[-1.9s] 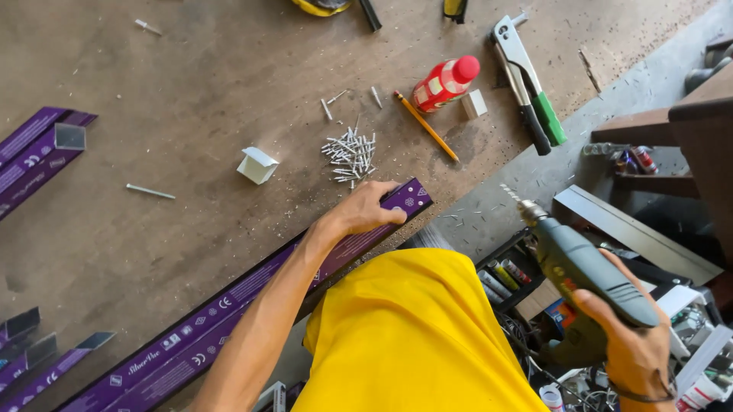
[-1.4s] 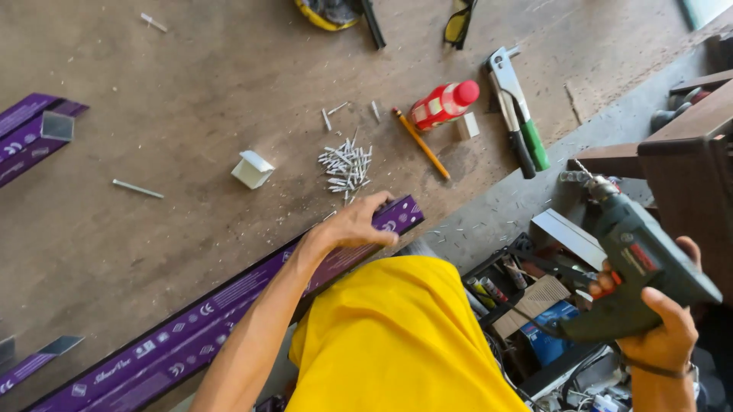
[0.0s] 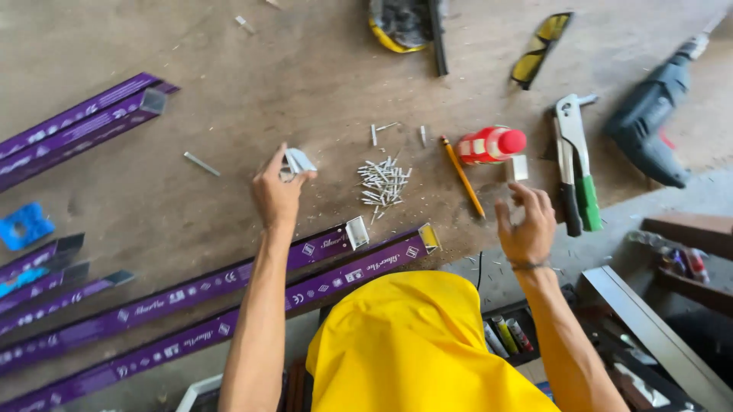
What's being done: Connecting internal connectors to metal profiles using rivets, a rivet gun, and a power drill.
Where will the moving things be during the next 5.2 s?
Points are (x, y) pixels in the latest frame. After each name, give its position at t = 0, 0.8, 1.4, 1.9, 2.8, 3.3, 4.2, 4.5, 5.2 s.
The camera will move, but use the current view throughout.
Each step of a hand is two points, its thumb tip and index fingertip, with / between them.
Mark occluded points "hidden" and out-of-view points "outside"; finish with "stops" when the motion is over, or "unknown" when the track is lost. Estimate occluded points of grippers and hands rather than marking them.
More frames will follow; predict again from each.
orange pencil: (463, 177) (463, 177) (463, 177) (463, 177) (463, 177) (463, 177) (463, 177) (463, 177) (497, 304)
long purple metal profile: (218, 332) (218, 332) (330, 308) (333, 310) (327, 302) (322, 306) (329, 306) (332, 306) (302, 306)
small white metal connector: (518, 168) (487, 249) (428, 233) (428, 231) (432, 240) stops
left hand: (313, 174)/(283, 147) (404, 235)/(406, 218) (399, 252)/(437, 214) (398, 252)/(438, 217) (397, 247)/(420, 235) stops
right hand: (500, 199)/(509, 185) (495, 237)/(490, 234) (435, 241)/(433, 225) (431, 243)/(429, 234) (428, 260)/(436, 252) (426, 255)/(427, 259) (429, 258)/(431, 250) (456, 253)/(453, 250) (453, 277)/(450, 266)

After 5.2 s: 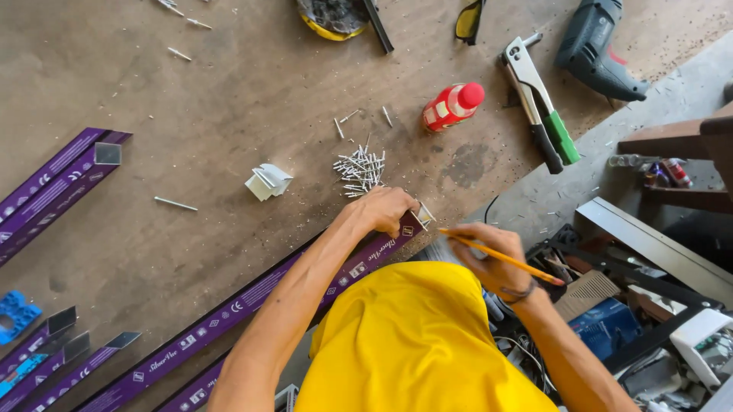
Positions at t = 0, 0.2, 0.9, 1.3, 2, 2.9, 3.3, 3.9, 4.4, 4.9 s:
orange pencil: (500, 256) (452, 246) (437, 234) (431, 237) (427, 233) (451, 247) (448, 246) (443, 252) (441, 248) (441, 237)
long purple metal profile: (309, 309) (309, 307) (306, 308) (306, 308) (305, 308) (293, 315) stops
right hand: (452, 243)/(446, 234) (421, 235)/(415, 220) (412, 227)/(407, 223) (411, 230)/(403, 227) (411, 228)/(403, 224) (425, 240)/(420, 236) (422, 238)/(418, 234) (418, 242)/(411, 235) (417, 241)/(409, 235) (416, 231)/(409, 223)

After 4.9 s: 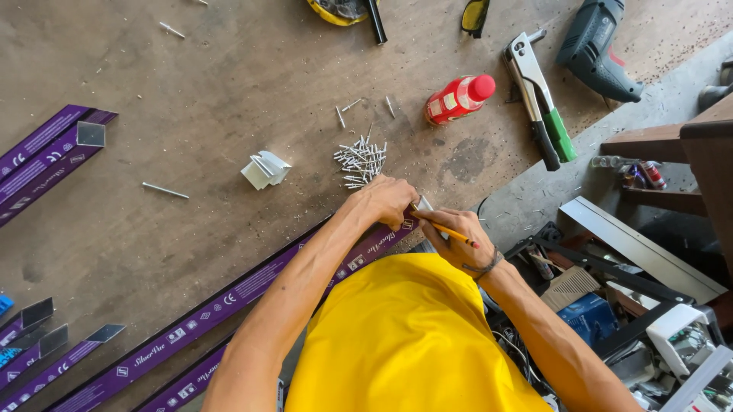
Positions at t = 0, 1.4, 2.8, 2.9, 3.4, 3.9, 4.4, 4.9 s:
dark grey power drill: (596, 49) (596, 49) (625, 24) (629, 23) (707, 192) (504, 290) (464, 290) (457, 289)
orange pencil: (447, 230) (440, 231) (411, 141) stops
long purple metal profile: (292, 308) (273, 320) (274, 300) stops
small white metal connector: (424, 206) (422, 208) (419, 226) (419, 225) (422, 234) stops
left hand: (396, 226)/(407, 214) (403, 248)/(401, 194) (436, 236)/(409, 233) (438, 235)/(410, 233) (424, 245)/(421, 243) (420, 245)/(420, 239) stops
right hand: (422, 223)/(414, 216) (427, 219)/(434, 228) (567, 75)/(611, 11) (564, 72)/(611, 4) (701, 202)/(714, 148) (532, 315)/(518, 254) (503, 317)/(491, 256) (500, 315)/(485, 258)

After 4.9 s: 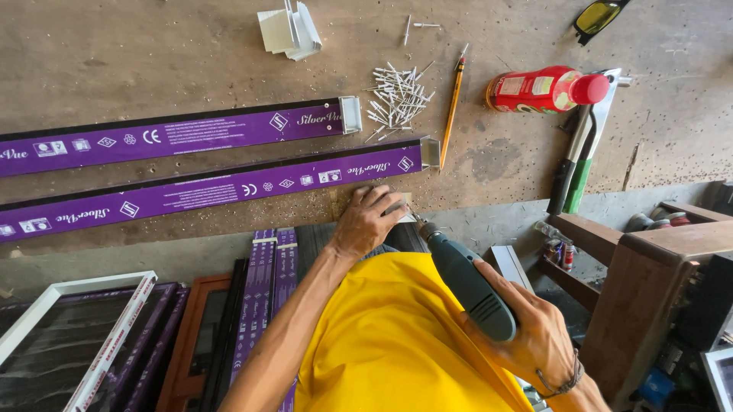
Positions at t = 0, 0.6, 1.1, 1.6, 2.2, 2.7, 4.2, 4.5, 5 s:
dark grey power drill: (467, 283) (456, 275) (438, 252) (442, 257) (446, 264) (451, 262) (475, 266) (508, 265) (468, 273)
right hand: (461, 323)/(479, 263) (457, 317)/(463, 246) (461, 305)/(455, 232) (459, 306)/(460, 236) (465, 320)/(459, 245) (462, 316)/(460, 243) (486, 326)/(471, 243) (510, 315)/(501, 240) (475, 313)/(464, 244)

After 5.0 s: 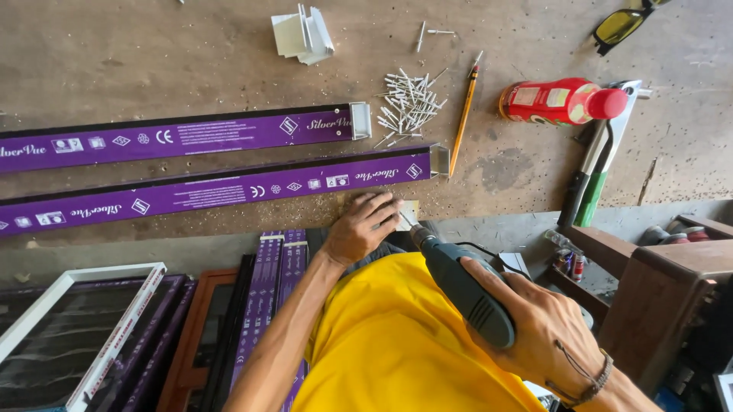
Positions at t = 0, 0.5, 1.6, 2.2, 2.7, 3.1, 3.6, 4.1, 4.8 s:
dark grey power drill: (465, 288) (457, 287) (452, 280) (449, 276) (445, 290) (441, 289) (441, 287) stops
right hand: (473, 326)/(465, 256) (466, 325)/(459, 255) (469, 319)/(449, 247) (465, 311)/(444, 242) (461, 332)/(444, 259) (457, 330)/(443, 258) (460, 332)/(437, 257) (451, 328)/(428, 251) (446, 324)/(424, 254)

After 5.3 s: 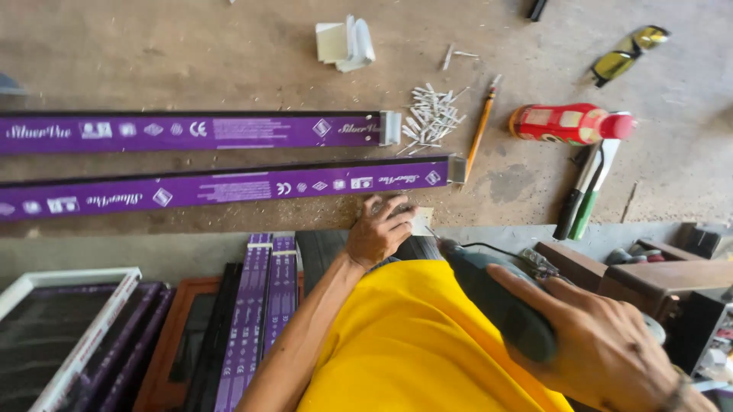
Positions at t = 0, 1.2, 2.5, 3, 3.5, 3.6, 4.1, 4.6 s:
dark grey power drill: (498, 300) (657, 176) stops
long purple metal profile: (229, 188) (229, 188) (113, 147) (122, 147) stops
long purple metal profile with riveted connector: (199, 130) (199, 130) (111, 102) (100, 98) stops
small white metal connector: (420, 221) (275, 201) (310, 81) stops
grey and yellow rag: hidden outside outside outside (645, 60) (597, 122) (422, 249) (349, 211)
left hand: (412, 227)/(414, 223) (287, 219)/(280, 218) (227, 161)/(224, 125) (360, 286)/(362, 275) (368, 283)/(368, 272) (367, 283)/(367, 272) (333, 369)/(331, 365) (308, 407)/(307, 403)
right hand: (507, 348)/(489, 263) (637, 181)/(703, 173) (486, 173)/(495, 153) outside (667, 65)/(648, 20) (588, 126)/(602, 82) (434, 262)/(417, 239) (347, 232)/(319, 202)

